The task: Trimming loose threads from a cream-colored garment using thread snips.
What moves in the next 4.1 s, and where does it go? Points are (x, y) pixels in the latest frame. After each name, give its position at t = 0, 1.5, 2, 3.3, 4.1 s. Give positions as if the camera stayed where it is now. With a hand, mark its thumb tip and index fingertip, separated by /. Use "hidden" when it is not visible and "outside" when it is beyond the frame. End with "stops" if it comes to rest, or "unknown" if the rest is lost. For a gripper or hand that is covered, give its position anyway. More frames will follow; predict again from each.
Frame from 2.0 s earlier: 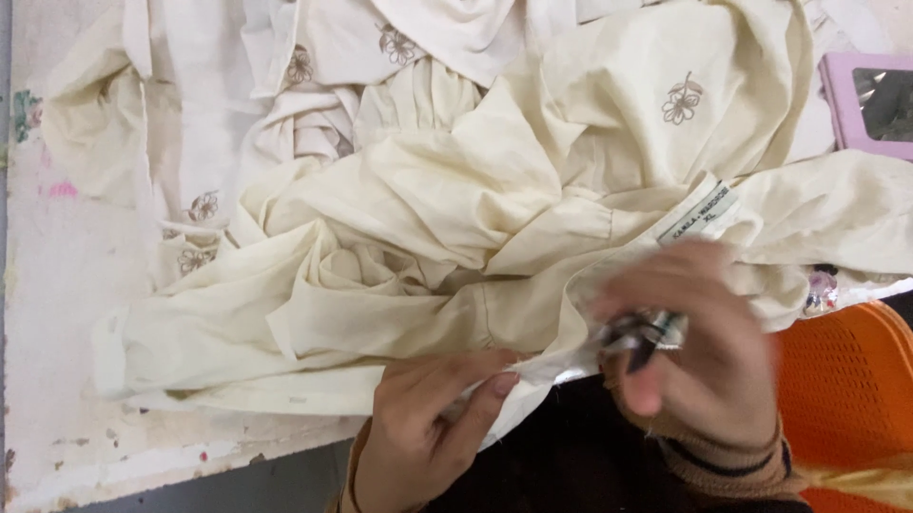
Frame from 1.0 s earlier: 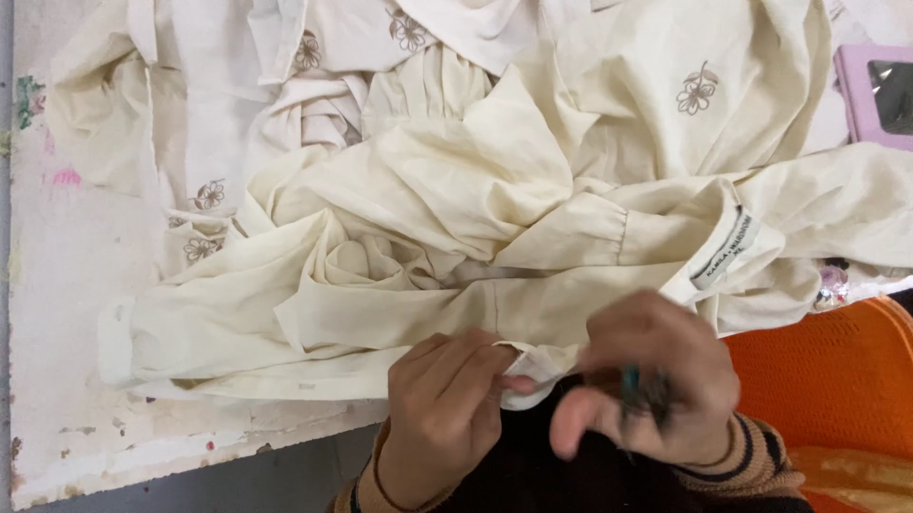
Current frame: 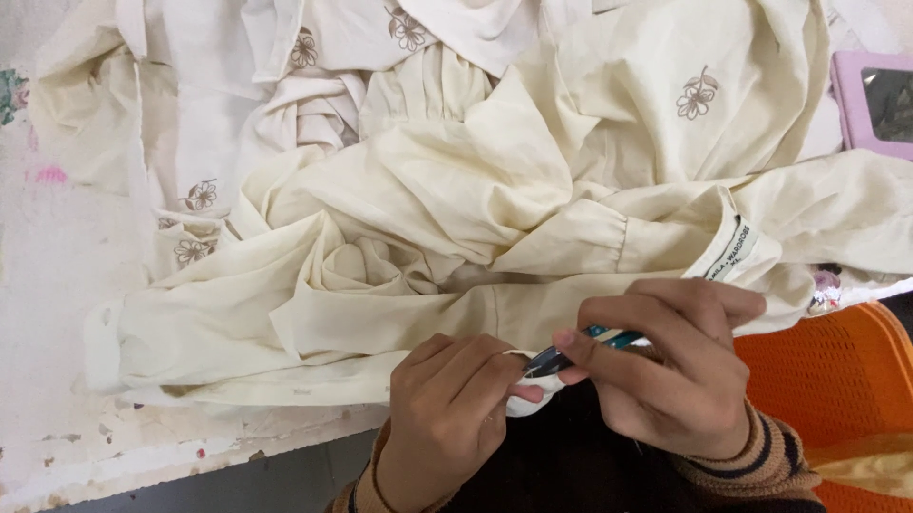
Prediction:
teal-handled thread snips: (578, 348) hidden (603, 402) (593, 359) (594, 363)
left hand: (538, 358)/(510, 385) (474, 346)/(438, 283) (515, 385)/(526, 343) (499, 345)/(490, 313) (491, 354)/(499, 351)
right hand: (589, 332)/(562, 337) (523, 435)/(518, 426) (526, 373)/(520, 349) (540, 368)/(545, 336) (589, 358)/(584, 348)

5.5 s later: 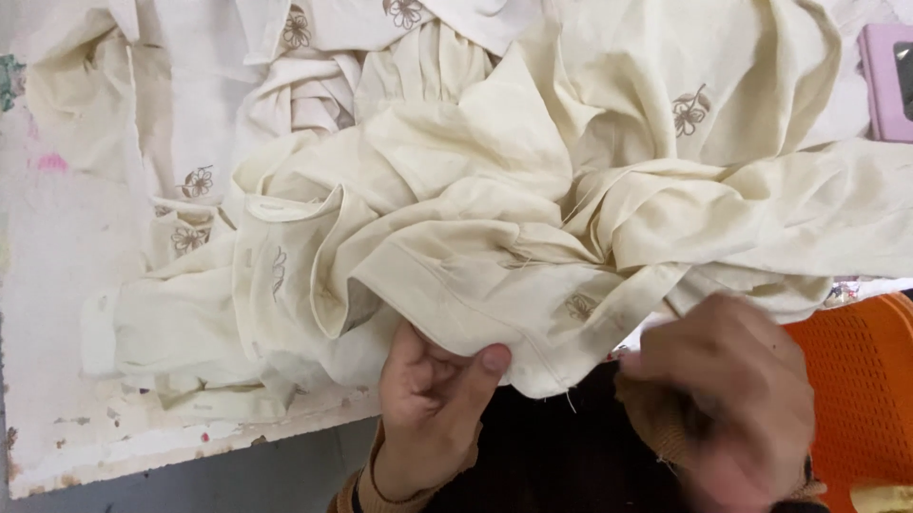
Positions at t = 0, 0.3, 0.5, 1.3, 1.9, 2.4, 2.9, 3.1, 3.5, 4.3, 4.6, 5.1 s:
teal-handled thread snips: hidden (621, 381) (631, 385) (697, 419) (638, 340) (633, 381) (623, 428) (632, 415) (755, 343) (678, 341) (711, 403) (683, 433)
left hand: (499, 362)/(461, 297) (509, 365)/(473, 300) (506, 365)/(470, 302) (554, 387)/(553, 378) (535, 373)/(546, 350) (536, 373)/(556, 343) (559, 375)/(569, 353) (564, 382)/(578, 352) (519, 366)/(534, 343) (526, 368)/(544, 348) (541, 369)/(551, 349) (528, 359)/(544, 349)
right hand: (663, 439)/(631, 372) (620, 390)/(613, 350) (652, 408)/(647, 374) (611, 372)/(609, 362) (619, 354)/(617, 329) (579, 410)/(628, 333) (575, 359)/(591, 349) (602, 352)/(611, 339) (731, 300)/(733, 285) (645, 368)/(660, 312) (622, 347)/(606, 340) (587, 412)/(604, 367)

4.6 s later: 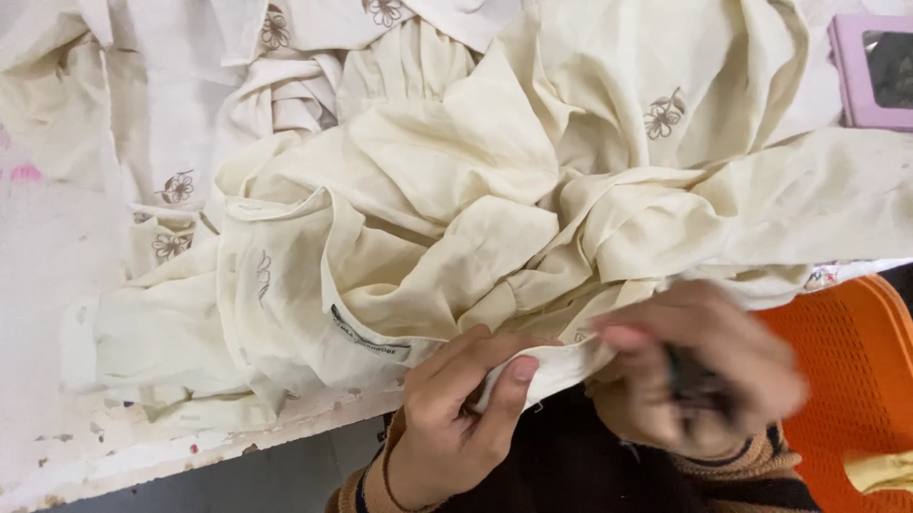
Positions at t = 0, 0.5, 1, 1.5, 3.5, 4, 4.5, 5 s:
cream embroidered blouse: (496, 242) (491, 239) (492, 234) (495, 237) (484, 188) (513, 232) stops
teal-handled thread snips: (696, 388) (669, 419) (597, 324) (679, 301) hidden (612, 428) (653, 391) (601, 355)
left hand: (530, 361)/(539, 341) (516, 351)/(532, 342) (515, 343)/(523, 333) (519, 346)/(525, 344) (148, 303)/(137, 306) (482, 357)/(491, 353) (516, 373)/(512, 373) (505, 380)/(519, 393)
right hand: (609, 336)/(593, 330) (576, 402)/(592, 357) (622, 300)/(598, 306) (656, 333)/(639, 277) unknown

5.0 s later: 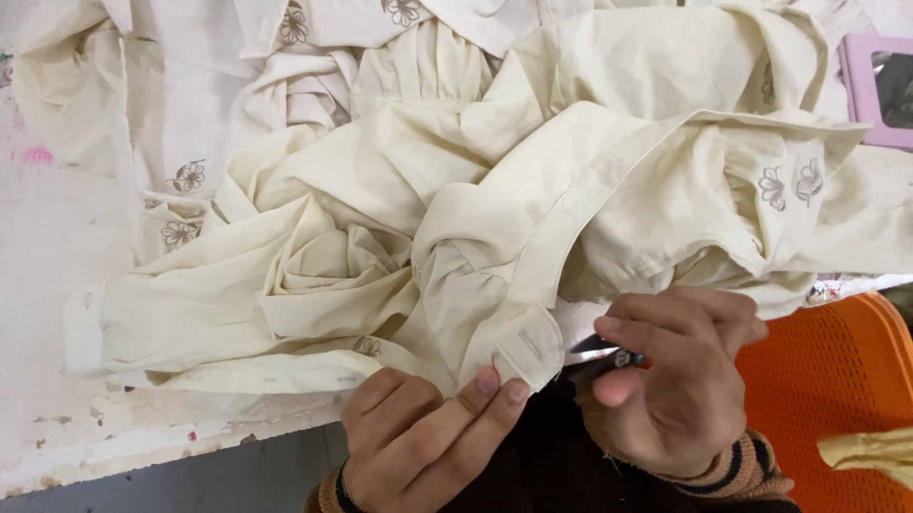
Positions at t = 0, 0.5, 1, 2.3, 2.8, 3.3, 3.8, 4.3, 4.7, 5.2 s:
cream embroidered blouse: (516, 228) (512, 228) (506, 234) (456, 181) (474, 214) (490, 243) (472, 237) (483, 249) (482, 238) (485, 246)
teal-handled thread snips: (602, 358) (625, 373) (570, 341) (906, 106) (707, 222) (546, 316) (411, 395) (534, 415) (499, 325) (542, 370)
left hand: (506, 379)/(520, 391) (508, 386)/(515, 387) (467, 366)/(477, 379) unknown
right hand: (605, 371)/(611, 331) (552, 414)/(603, 307) (502, 354)/(501, 333) (859, 73)/(905, 65) unknown

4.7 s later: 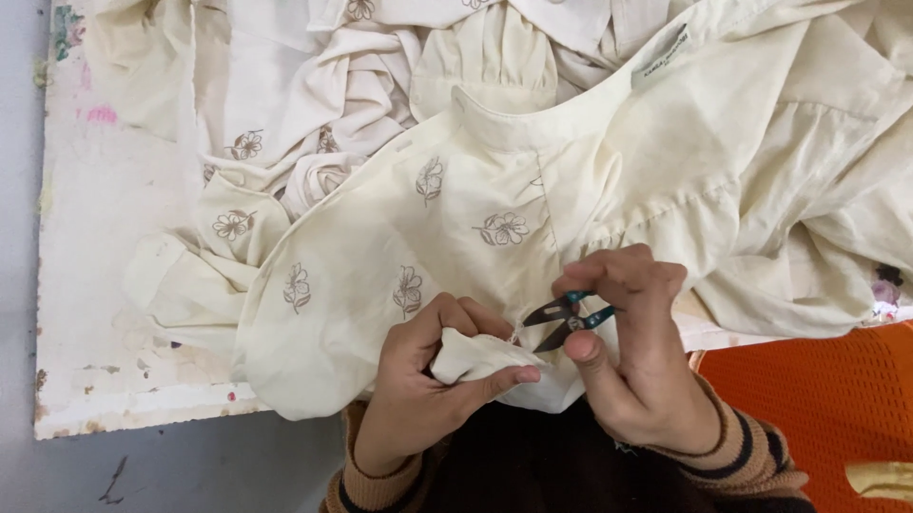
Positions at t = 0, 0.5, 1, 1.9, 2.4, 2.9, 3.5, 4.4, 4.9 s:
cream embroidered blouse: (556, 228) (555, 237) (548, 229) (526, 263) (522, 278) (533, 235) (611, 79) (520, 236) (527, 241)
teal-handled thread snips: (571, 316) (618, 364) (652, 384) (605, 309) (795, 150) (827, 103) (711, 197) (561, 317) (664, 385)
left hand: (528, 382)/(469, 358) (490, 331)/(433, 317) (469, 328)/(409, 332) (254, 415)/(264, 418) (224, 347)/(234, 382) (353, 169)/(307, 130) (403, 130)/outside (475, 295)/(508, 274) (467, 359)/(465, 360)
right hand: (575, 339)/(585, 266) (579, 389)/(612, 339) (573, 377)/(576, 339) (542, 326)/(560, 258) (735, 131)/(817, 71) (766, 72)/(831, 31) outside (535, 330)/(532, 279) (612, 405)/(587, 364)

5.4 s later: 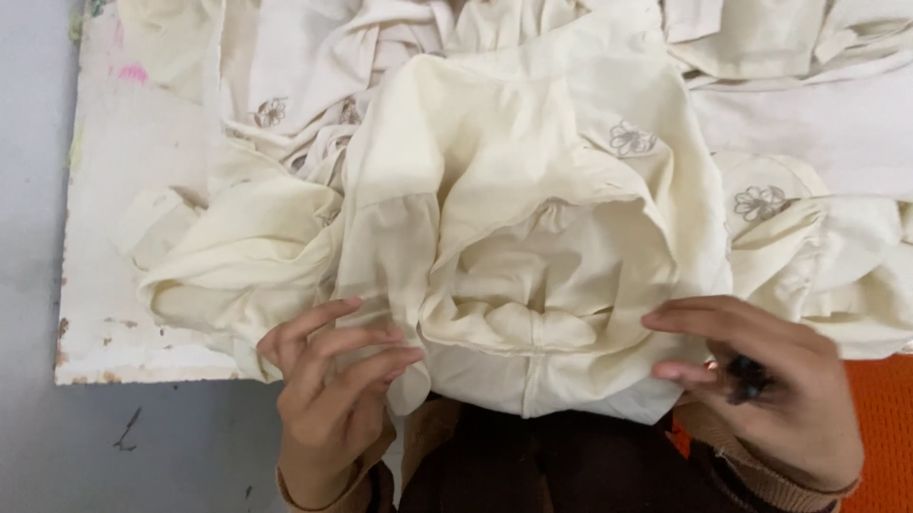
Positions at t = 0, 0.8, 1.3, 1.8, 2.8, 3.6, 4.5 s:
cream embroidered blouse: (528, 235) (489, 239) (493, 231) (534, 234) (508, 155) (513, 227) (540, 217)
teal-handled thread snips: (745, 376) (529, 340) (556, 311) (687, 40) hidden (544, 397) (750, 405)
left hand: (407, 357)/(411, 345) (413, 333)/(409, 326) (329, 338)/(335, 335) (454, 186)/(457, 154) (254, 305)/(166, 238) (355, 322)/(365, 302) (423, 277)/(429, 237)
right hand: (649, 378)/(646, 329) (546, 341)/(527, 318) (559, 330)/(559, 301) (633, 71)/(665, 68) (832, 123)/(842, 122) (501, 377)/(513, 354) (545, 389)/(544, 318)

